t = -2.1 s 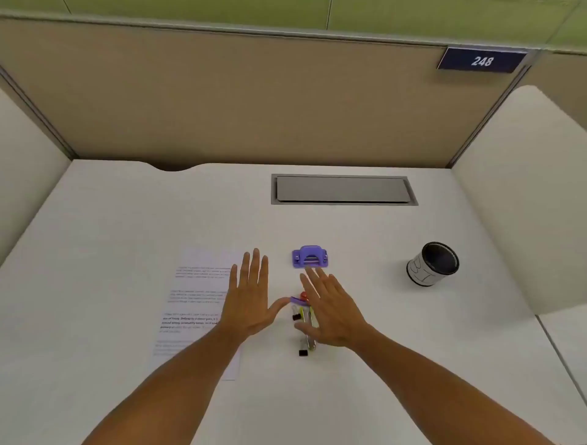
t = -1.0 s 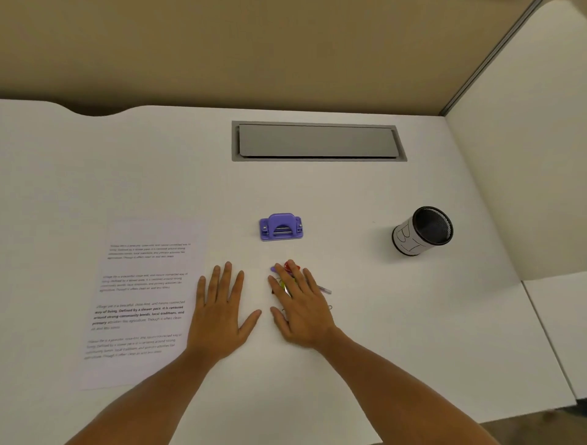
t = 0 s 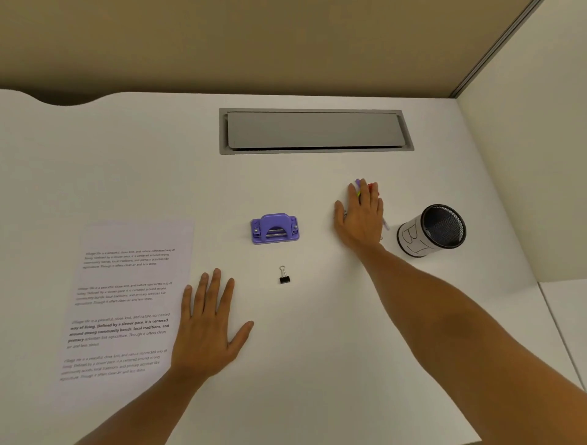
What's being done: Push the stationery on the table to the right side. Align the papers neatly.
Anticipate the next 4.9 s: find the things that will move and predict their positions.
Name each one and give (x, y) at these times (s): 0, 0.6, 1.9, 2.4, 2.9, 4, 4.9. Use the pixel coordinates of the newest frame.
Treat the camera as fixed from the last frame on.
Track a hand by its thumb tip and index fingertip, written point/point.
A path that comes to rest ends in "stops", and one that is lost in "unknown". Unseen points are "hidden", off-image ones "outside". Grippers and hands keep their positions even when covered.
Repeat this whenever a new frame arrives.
purple pen: (371, 204) (383, 174) stops
small red sharpener: (373, 188) (386, 182) stops
black binder clip: (284, 276) (284, 276) (352, 184) (356, 178) stops
black binder clip: (264, 367) (264, 367) (357, 197) (365, 190) stops
left hand: (248, 321)/(228, 280) (248, 321)/(229, 281) (248, 321)/(229, 280) (248, 321)/(228, 281) (244, 323)/(233, 290) (114, 407)/(94, 432) (97, 397)/(86, 414)
right hand: (341, 204)/(353, 191) (327, 220)/(343, 196) (326, 220)/(347, 194) (324, 213)/(342, 189) (291, 324)/(301, 296) (186, 259)/(196, 243) (139, 258)/(152, 215)

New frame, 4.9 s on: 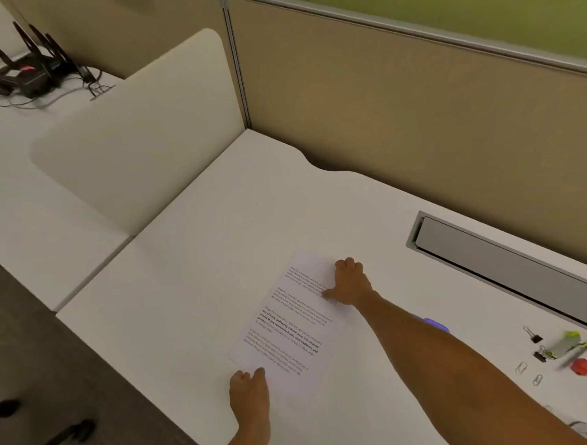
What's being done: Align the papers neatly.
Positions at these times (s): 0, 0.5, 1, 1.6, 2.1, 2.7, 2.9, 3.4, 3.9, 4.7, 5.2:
stack of printed papers: (292, 326) (293, 324) (293, 324) (293, 323) (291, 323) (290, 325) (291, 327) (300, 353) (310, 379) (323, 396) (325, 397)
left hand: (262, 371)/(244, 375) (266, 364)/(256, 368) (267, 364)/(261, 370) (269, 359)/(254, 365) (261, 356)/(257, 360) (258, 356)/(244, 349) (252, 356)/(241, 346) (241, 357)/(245, 353) (251, 366)/(250, 356) (270, 363)/(270, 365) (301, 358)/(297, 316)
right hand: (320, 292)/(340, 266) (322, 292)/(340, 267) (322, 293)/(340, 266) (321, 293)/(339, 268) (323, 295)/(340, 267) (332, 281)/(338, 270) (339, 284)/(341, 277) (363, 335)/(358, 330) (378, 382)/(373, 376) (392, 423)/(389, 412) (395, 428)/(390, 413)

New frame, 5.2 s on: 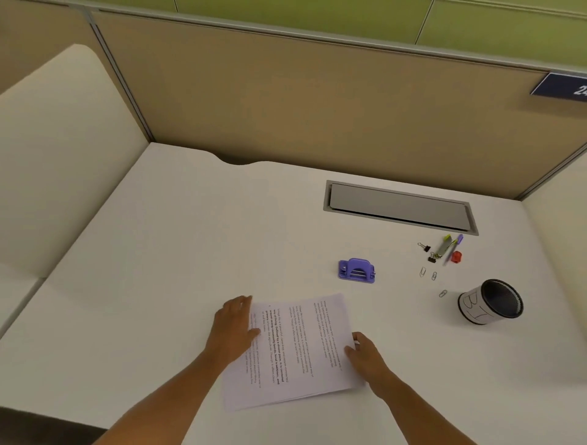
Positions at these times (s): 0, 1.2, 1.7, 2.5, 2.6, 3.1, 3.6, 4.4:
left hand: (260, 326)/(247, 293) (290, 421)/(300, 346) (290, 408)/(294, 356) (301, 399)/(303, 357) (294, 373)/(282, 337) (260, 370)/(235, 388) (272, 356)/(262, 354) (270, 344)/(271, 335)
right hand: (350, 349)/(344, 341) (349, 349)/(343, 341) (342, 356)/(346, 348) (346, 367)/(348, 354) (348, 369)/(349, 356) (354, 386)/(352, 371) (341, 394)/(344, 375) (326, 330)/(322, 335)

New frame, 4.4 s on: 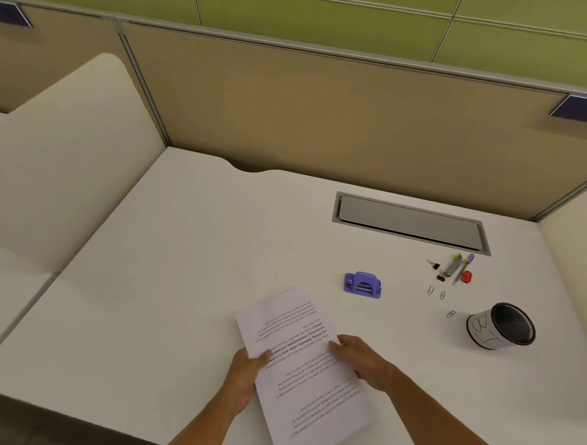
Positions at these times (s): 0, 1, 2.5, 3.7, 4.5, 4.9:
stack of printed papers: (301, 365) (297, 361) (302, 350) (287, 360) (286, 384) (287, 383)
left hand: (271, 354)/(273, 345) (253, 328)/(263, 326) (273, 365)/(277, 354) (257, 406)/(250, 392) (234, 397)/(237, 382) (235, 393)/(238, 379)
right hand: (329, 344)/(324, 349) (331, 344)/(332, 326) (328, 348)/(323, 340) (308, 385)/(304, 377) (336, 344)/(335, 343) (336, 347)/(334, 345)

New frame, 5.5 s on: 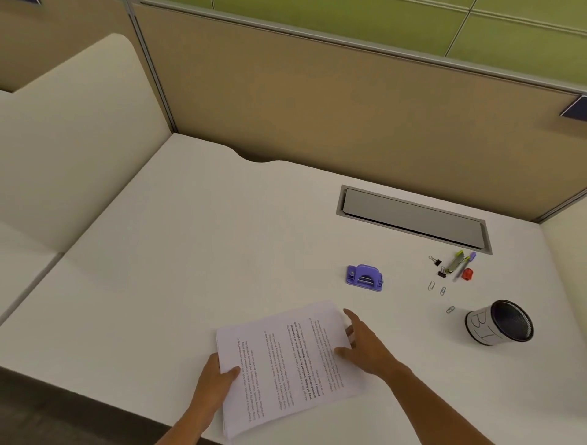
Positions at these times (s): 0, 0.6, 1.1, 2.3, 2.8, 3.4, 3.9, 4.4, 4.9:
stack of printed papers: (288, 365) (286, 363) (285, 362) (282, 358) (280, 360) (275, 364) stops
left hand: (238, 368)/(232, 357) (321, 416)/(311, 351) (316, 409)/(300, 369) (236, 369)/(216, 361) (238, 420)/(205, 391) (232, 430)/(206, 387) (228, 424)/(212, 394) (229, 436)/(219, 399) (226, 431)/(217, 396)
right hand: (333, 348)/(343, 311) (330, 321)/(317, 292) (326, 320)/(318, 298) (334, 346)/(338, 344) (293, 325)/(292, 302) (232, 332)/(230, 311) (232, 333)/(226, 312) (228, 336)/(226, 312) (226, 337)/(225, 313)

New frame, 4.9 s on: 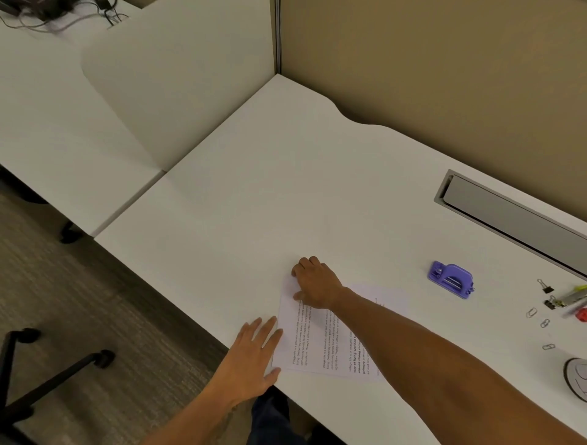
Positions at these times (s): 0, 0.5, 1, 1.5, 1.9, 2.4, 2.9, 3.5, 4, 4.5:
stack of printed papers: (332, 334) (330, 334) (330, 334) (336, 329) (343, 329) (341, 329) (343, 330) (345, 331) (347, 326) (352, 318)
left hand: (280, 376)/(274, 342) (280, 375)/(272, 344) (283, 373)/(282, 326) (288, 307)/(264, 293) (296, 312)/(271, 302) (299, 322)/(281, 309) (298, 322)/(281, 307) (298, 322)/(281, 307) (300, 321)/(279, 301) (302, 300)/(289, 292)
right hand: (294, 293)/(296, 269) (295, 293)/(295, 270) (293, 294)/(296, 272) (369, 287)/(387, 277) (391, 325)/(418, 326) (386, 330)/(407, 326) (390, 324)/(399, 330) (393, 336)/(396, 334) (395, 346)/(398, 336) (399, 345)/(399, 333)

